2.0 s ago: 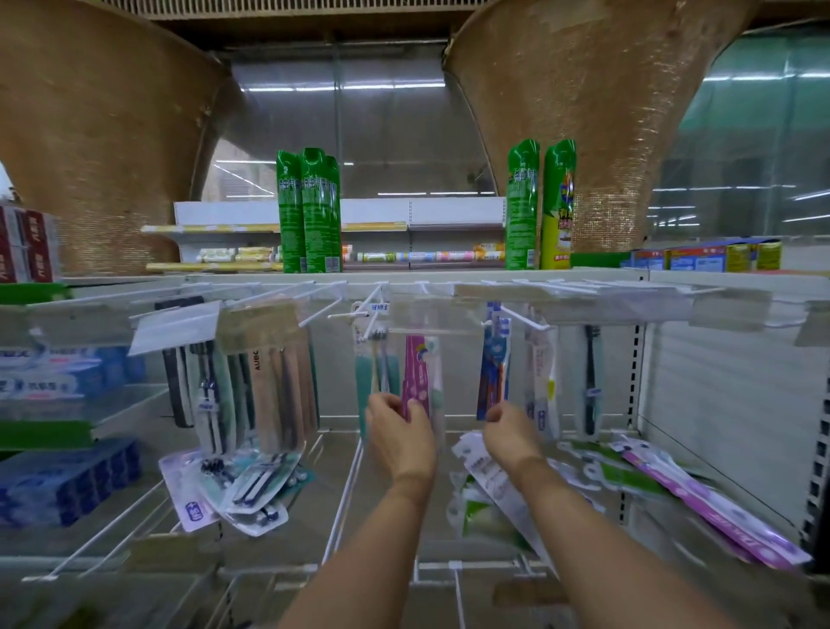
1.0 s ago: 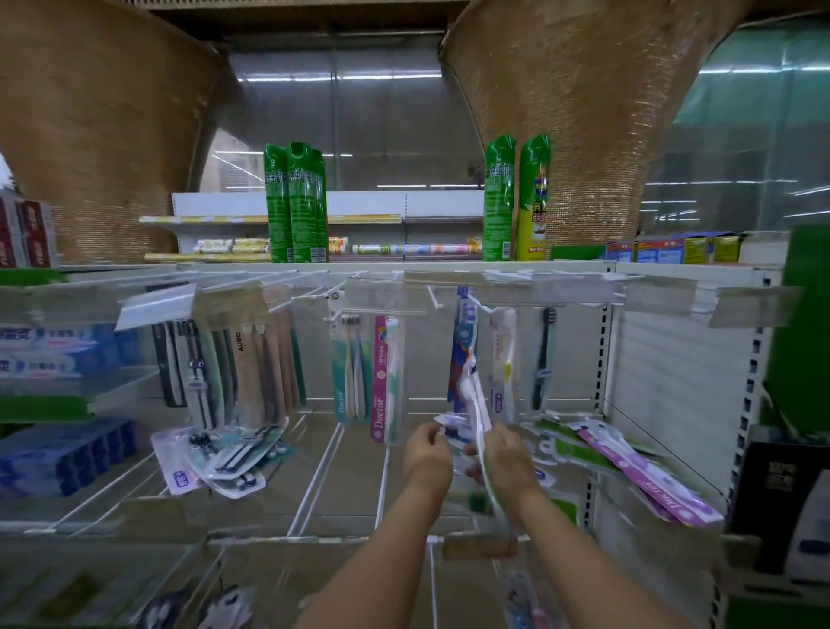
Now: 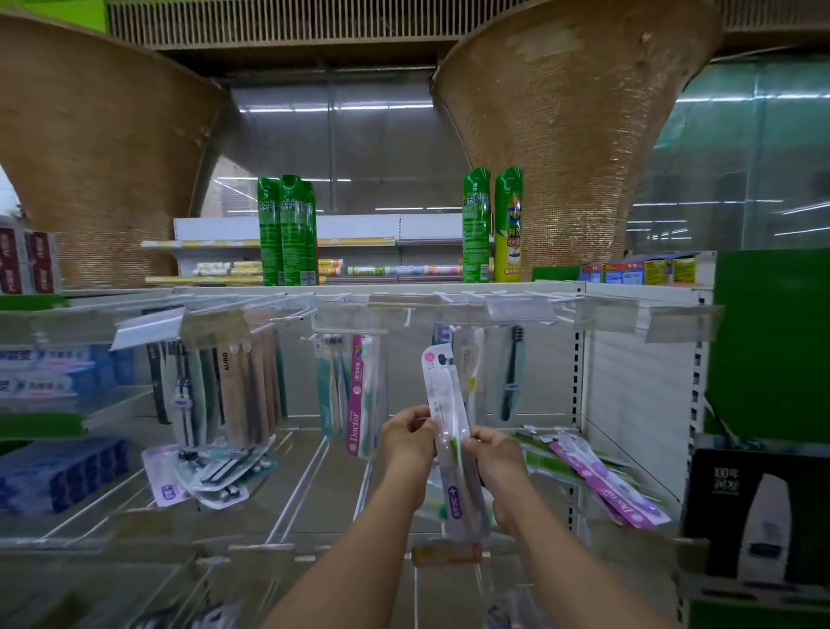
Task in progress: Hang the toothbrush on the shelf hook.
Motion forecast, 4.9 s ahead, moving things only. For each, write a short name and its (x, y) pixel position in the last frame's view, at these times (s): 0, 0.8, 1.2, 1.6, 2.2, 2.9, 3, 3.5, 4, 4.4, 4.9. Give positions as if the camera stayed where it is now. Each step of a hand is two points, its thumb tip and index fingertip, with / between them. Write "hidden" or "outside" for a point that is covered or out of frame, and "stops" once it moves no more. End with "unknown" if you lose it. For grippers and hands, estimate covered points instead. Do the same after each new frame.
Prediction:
white single toothbrush pack with green accent: (453, 441) (452, 463) (467, 430) (472, 407) (486, 396) (475, 381) stops
green toothbrush pack: (467, 522) (467, 522) (467, 522) (467, 522) (467, 522) (467, 522) (467, 522) (444, 492) (462, 456) (474, 489) (436, 553)
left hand: (433, 421)/(442, 413) (434, 434)/(445, 432) (451, 405)/(462, 403) (460, 379)/(473, 381) (476, 367)/(490, 364) (441, 447)/(443, 445) (441, 455)/(430, 461) (419, 459)/(387, 446) (440, 388)/(432, 387) (441, 396)/(451, 396) (404, 441)/(415, 450)
right hand: (465, 443)/(448, 438) (469, 464)/(450, 459) (481, 428)/(469, 432) (483, 407)/(469, 410) (496, 386)/(488, 395) (455, 460)/(463, 472) (442, 487)/(452, 481) (458, 510)/(462, 482) (451, 424)/(462, 434) (469, 438)/(465, 443) (411, 444)/(408, 446)

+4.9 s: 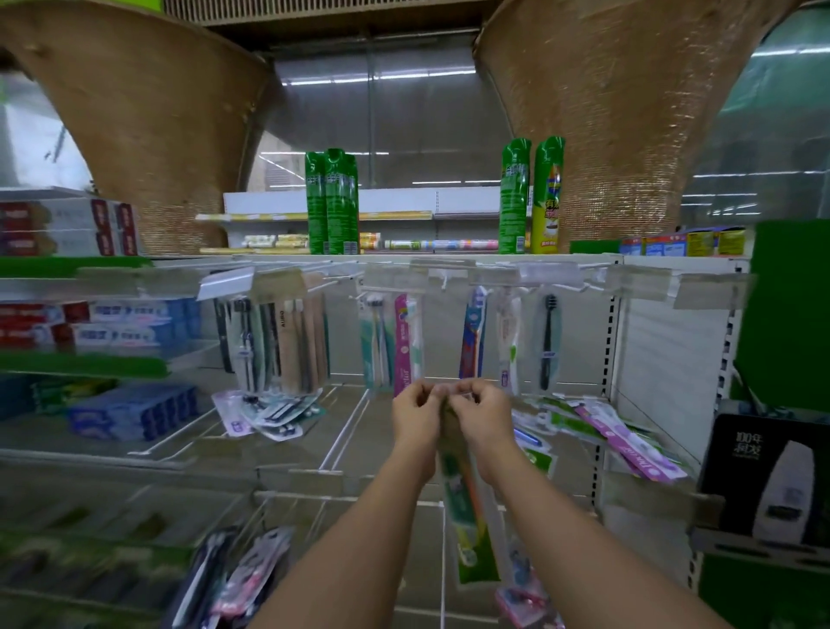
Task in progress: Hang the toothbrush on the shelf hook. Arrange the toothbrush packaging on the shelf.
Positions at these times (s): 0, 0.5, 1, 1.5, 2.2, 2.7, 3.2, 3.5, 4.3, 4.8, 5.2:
green toothbrush pack: (466, 493) (331, 610) outside (317, 553) (316, 539) (315, 532) (312, 534) (312, 534) (343, 477) (334, 490) (334, 490)
left hand: (442, 388)/(451, 395) (323, 496)/(329, 498) (316, 533)/(321, 529) (321, 492)/(323, 489) (327, 485)/(324, 486) (329, 481)/(325, 480) (332, 473)/(333, 475) (332, 473)/(332, 468) (348, 461)/(353, 454) (328, 479)/(335, 478) (265, 496)/(279, 514)
right hand: (448, 391)/(445, 392) (328, 496)/(323, 496) (320, 529)/(318, 527) (331, 497)/(329, 488) (332, 490)/(332, 484) (327, 483)/(327, 477) (343, 476)/(342, 478) (338, 478)/(339, 478) (359, 455)/(355, 461) (366, 488)/(361, 491) (306, 562)/(298, 569)

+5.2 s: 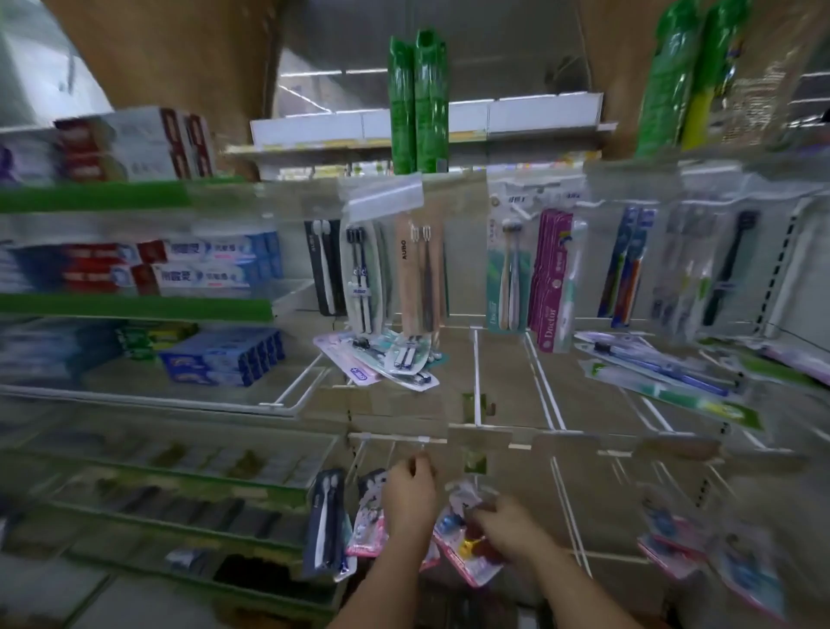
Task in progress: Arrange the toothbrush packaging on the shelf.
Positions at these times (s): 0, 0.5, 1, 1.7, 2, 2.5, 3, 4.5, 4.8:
oval twin pack of black-bristle toothbrushes: (409, 355) (409, 355) (407, 353) (396, 356) (411, 382) (399, 436) (395, 428) (356, 301) hidden
oval twin pack of black-bristle toothbrushes: (393, 368) (393, 368) (389, 363) (389, 381) (388, 422) (360, 449) (347, 423) (296, 334) (310, 329)
left hand: (418, 452)/(438, 472) (381, 376)/(388, 380) (381, 347)/(375, 347) (374, 372)/(376, 370) (377, 408)/(395, 400) (368, 452)/(371, 438) (367, 408)/(368, 404) (293, 295)/(298, 303) (312, 295)/(313, 302)
right hand: (470, 521)/(466, 529) (428, 381)/(428, 404) (411, 350)/(413, 360) (393, 357)/(411, 356) (399, 380)/(405, 399) (406, 467)/(405, 452) (409, 396)/(403, 399) (369, 282)/(355, 277) (359, 272)/(347, 279)

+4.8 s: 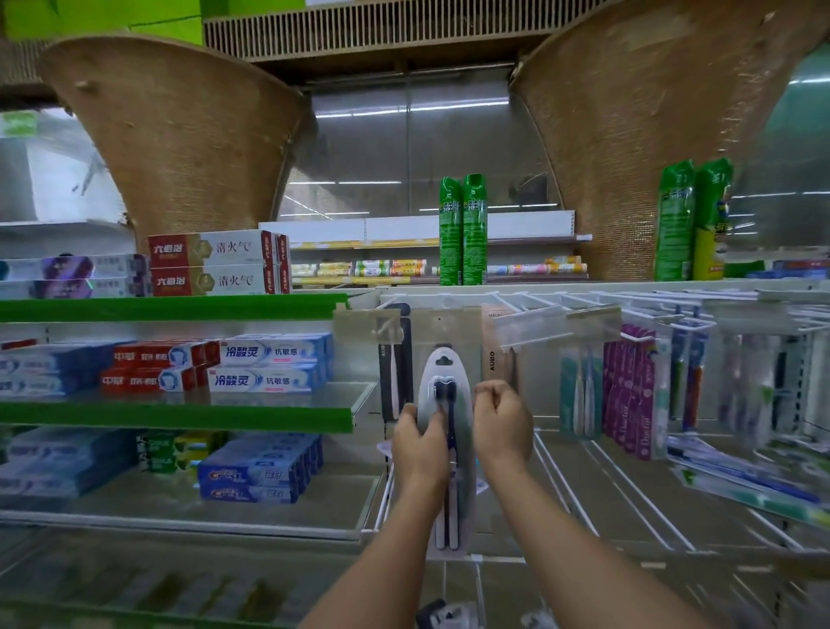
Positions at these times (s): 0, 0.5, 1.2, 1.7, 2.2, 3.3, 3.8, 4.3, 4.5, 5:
oval twin pack of black-bristle toothbrushes: (446, 447) (453, 422) (450, 398) (444, 392) stops
pink and blue twin toothbrush pack: (423, 461) (423, 461) (423, 461) (423, 461) (427, 463) (425, 569) (502, 520) (513, 601) outside outside
left hand: (439, 410)/(445, 418) (440, 378)/(435, 383) (447, 395)/(422, 357) (424, 408)/(407, 384) (415, 471)/(402, 464) (384, 548)/(395, 550) (464, 495)/(476, 498) (482, 555)/(490, 554) (462, 574)/(472, 574) outside
right hand: (486, 387)/(472, 393) (473, 368)/(460, 375) (466, 370)/(459, 386) (477, 428)/(468, 428) (445, 486)/(452, 481) (440, 541)/(457, 566) (525, 500)/(511, 507) (540, 561)/(530, 572) (526, 595)/(511, 595) outside

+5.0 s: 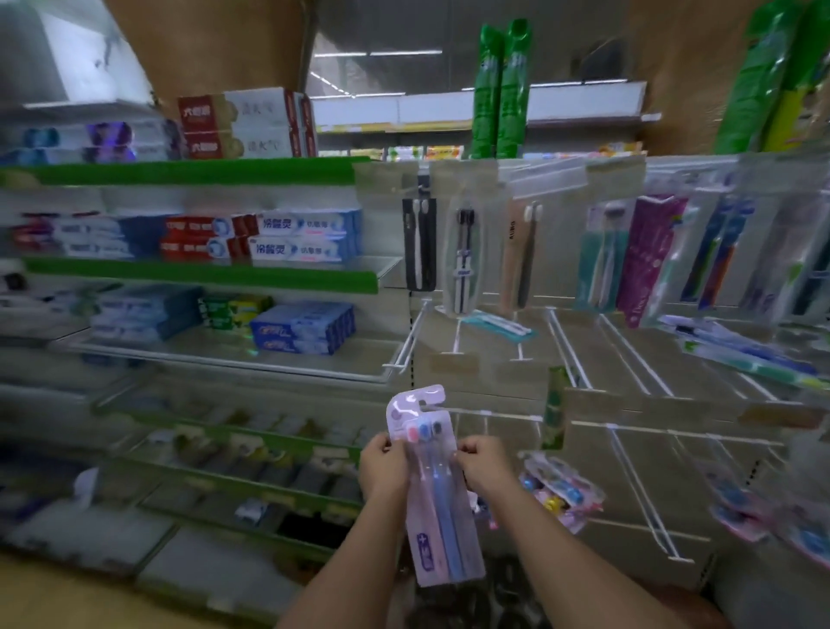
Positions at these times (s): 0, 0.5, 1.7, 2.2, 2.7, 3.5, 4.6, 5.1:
pink and blue twin toothbrush pack: (434, 486) (365, 443) (415, 397) (404, 396) stops
teal twin toothbrush pack: (493, 324) (493, 324) (493, 324) (493, 324) (493, 324) (508, 325) (505, 340) (471, 338)
left hand: (402, 442)/(410, 451) (340, 411)/(351, 415) (399, 379)/(407, 373) (392, 396)/(381, 391) (461, 392)/(473, 406) (507, 317)/(515, 316) (517, 356)/(517, 344) (479, 359)/(469, 343)
right hand: (455, 462)/(451, 471) (387, 428)/(382, 435) (426, 380)/(419, 391) (446, 399)/(437, 403) (471, 377)/(475, 398) (535, 326)/(533, 325) (548, 342)/(545, 347) (516, 348)/(516, 343)

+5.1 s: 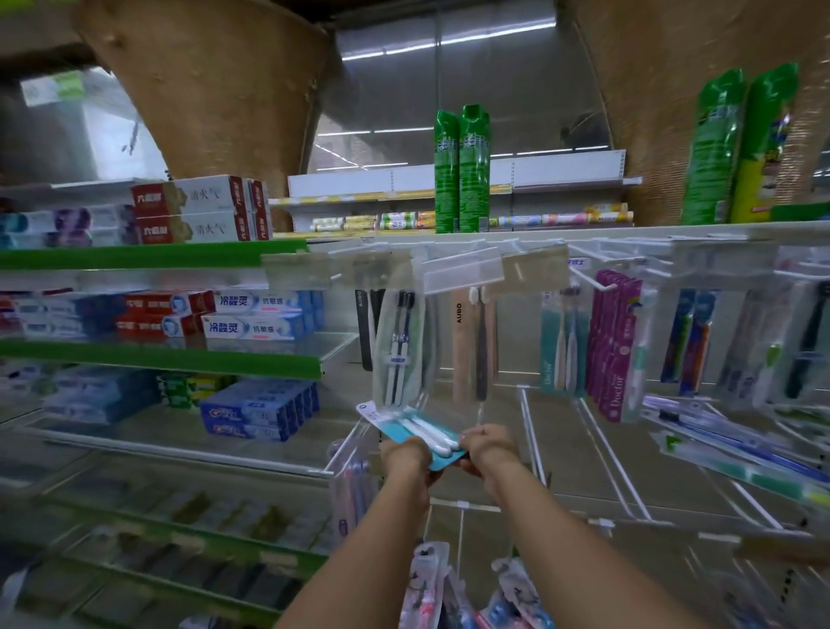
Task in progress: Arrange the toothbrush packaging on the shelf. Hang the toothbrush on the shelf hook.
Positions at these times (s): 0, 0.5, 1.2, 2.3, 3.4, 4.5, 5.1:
teal twin toothbrush pack: (415, 434) (410, 463) (552, 432) (585, 347) (582, 339) stops
green toothbrush pack: (746, 471) (746, 471) (746, 471) (746, 471) (706, 465) (682, 415) (668, 618)
left hand: (420, 462)/(413, 440) (397, 484)/(395, 472) (532, 447)/(541, 424) (568, 360)/(590, 339) (727, 445)/(710, 450) (766, 438)/(709, 421) (638, 521)/(649, 526)
right hand: (463, 448)/(459, 445) (443, 457)/(445, 474) (571, 436)/(569, 435) (599, 351)/(605, 368) (786, 493)/(777, 478) (751, 462)/(751, 426) outside/(662, 615)

